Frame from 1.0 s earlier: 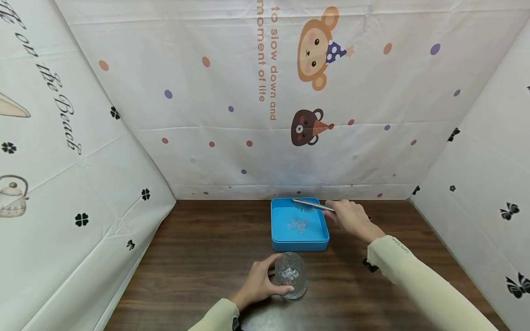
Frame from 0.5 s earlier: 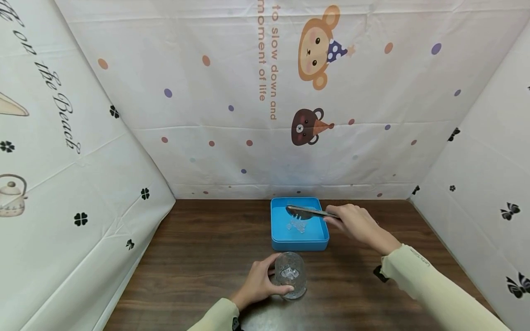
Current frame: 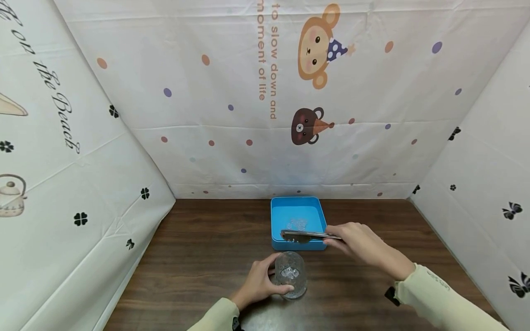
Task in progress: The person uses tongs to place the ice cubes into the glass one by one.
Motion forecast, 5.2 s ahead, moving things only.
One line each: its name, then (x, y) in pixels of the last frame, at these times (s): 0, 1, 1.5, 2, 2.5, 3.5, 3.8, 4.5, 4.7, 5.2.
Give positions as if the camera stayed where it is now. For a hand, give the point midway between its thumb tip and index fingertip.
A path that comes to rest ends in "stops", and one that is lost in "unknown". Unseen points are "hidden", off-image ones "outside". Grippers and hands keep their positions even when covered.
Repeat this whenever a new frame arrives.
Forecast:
metal tongs: (310, 235) (308, 248) (309, 249) (308, 248) (310, 237) (318, 203) (319, 202) (317, 204) (317, 205) (314, 210)
clear ice cube: (291, 240) (289, 255) hidden hidden hidden hidden hidden hidden hidden hidden
right hand: (331, 246) (328, 260) (324, 257) (324, 258) (324, 246) (332, 207) (332, 206) (329, 208) (328, 209) (326, 215)

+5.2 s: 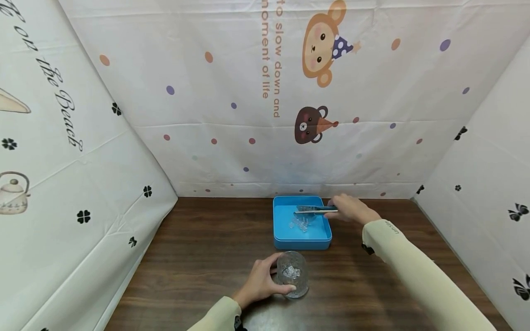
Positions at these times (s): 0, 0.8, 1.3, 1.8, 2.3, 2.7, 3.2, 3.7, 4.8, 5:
metal tongs: (317, 210) (315, 212) (315, 212) (316, 212) (318, 204) (317, 203) (318, 205) (319, 215) (318, 250) (318, 251)
clear ice cube: hidden hidden hidden (303, 220) (303, 211) (301, 209) (303, 211) (301, 221) (296, 259) (296, 260)
right hand: (329, 214) (328, 217) (327, 218) (328, 219) (332, 214) (332, 213) (334, 215) (339, 226) (340, 263) (339, 263)

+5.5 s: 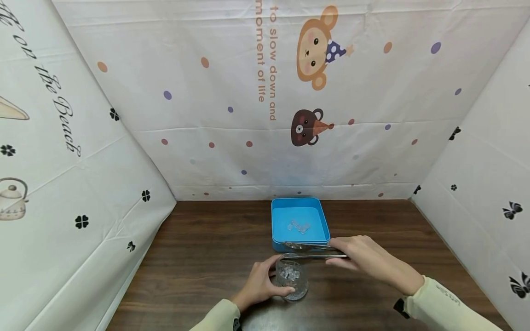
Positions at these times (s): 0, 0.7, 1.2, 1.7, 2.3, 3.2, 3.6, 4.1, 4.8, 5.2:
metal tongs: (315, 251) (314, 250) (313, 238) (307, 220) (307, 203) (307, 204) (305, 208) (302, 211) stops
right hand: (333, 262) (329, 259) (326, 245) (321, 227) (320, 207) (318, 207) (316, 211) (314, 214) stops

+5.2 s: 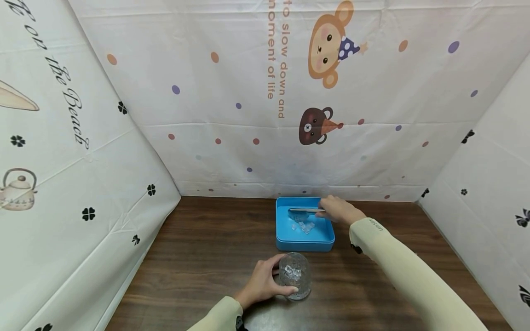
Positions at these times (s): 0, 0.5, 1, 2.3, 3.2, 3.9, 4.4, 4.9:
metal tongs: (308, 211) (309, 210) (313, 205) (315, 206) (320, 249) (317, 255) stops
clear ice cube: hidden (297, 220) (298, 212) (298, 212) (299, 256) (294, 263) hidden hidden
right hand: (320, 218) (322, 218) (326, 215) (334, 219) (343, 261) (339, 269) (335, 268) (333, 264)

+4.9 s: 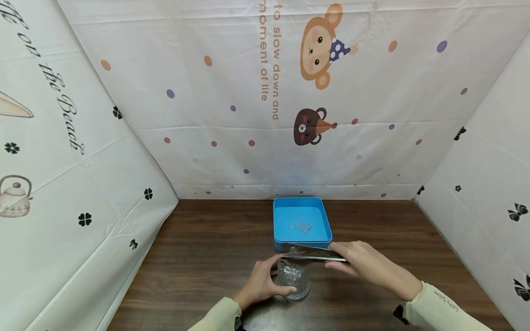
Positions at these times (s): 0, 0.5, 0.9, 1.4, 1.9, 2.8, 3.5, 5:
metal tongs: (315, 255) (318, 234) (322, 217) (325, 204) (324, 202) (320, 213) stops
right hand: (330, 263) (334, 243) (337, 225) (340, 210) (338, 206) (336, 221) stops

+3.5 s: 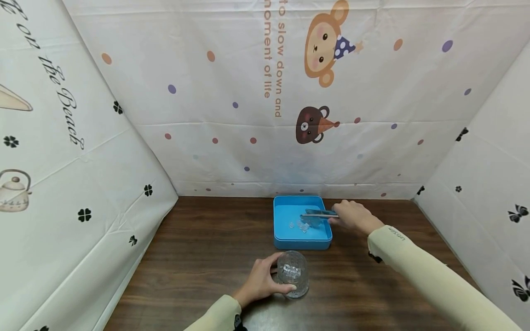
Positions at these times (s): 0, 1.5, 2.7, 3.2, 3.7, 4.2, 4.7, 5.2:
metal tongs: (320, 214) (319, 215) (321, 202) (325, 200) (325, 201) (322, 208) (317, 224) (312, 242)
clear ice cube: hidden (309, 222) (308, 207) (309, 202) (309, 204) (306, 212) (297, 228) (292, 247)
right hand: (337, 224) (335, 222) (337, 213) (343, 212) (342, 213) (343, 221) (339, 237) (334, 254)

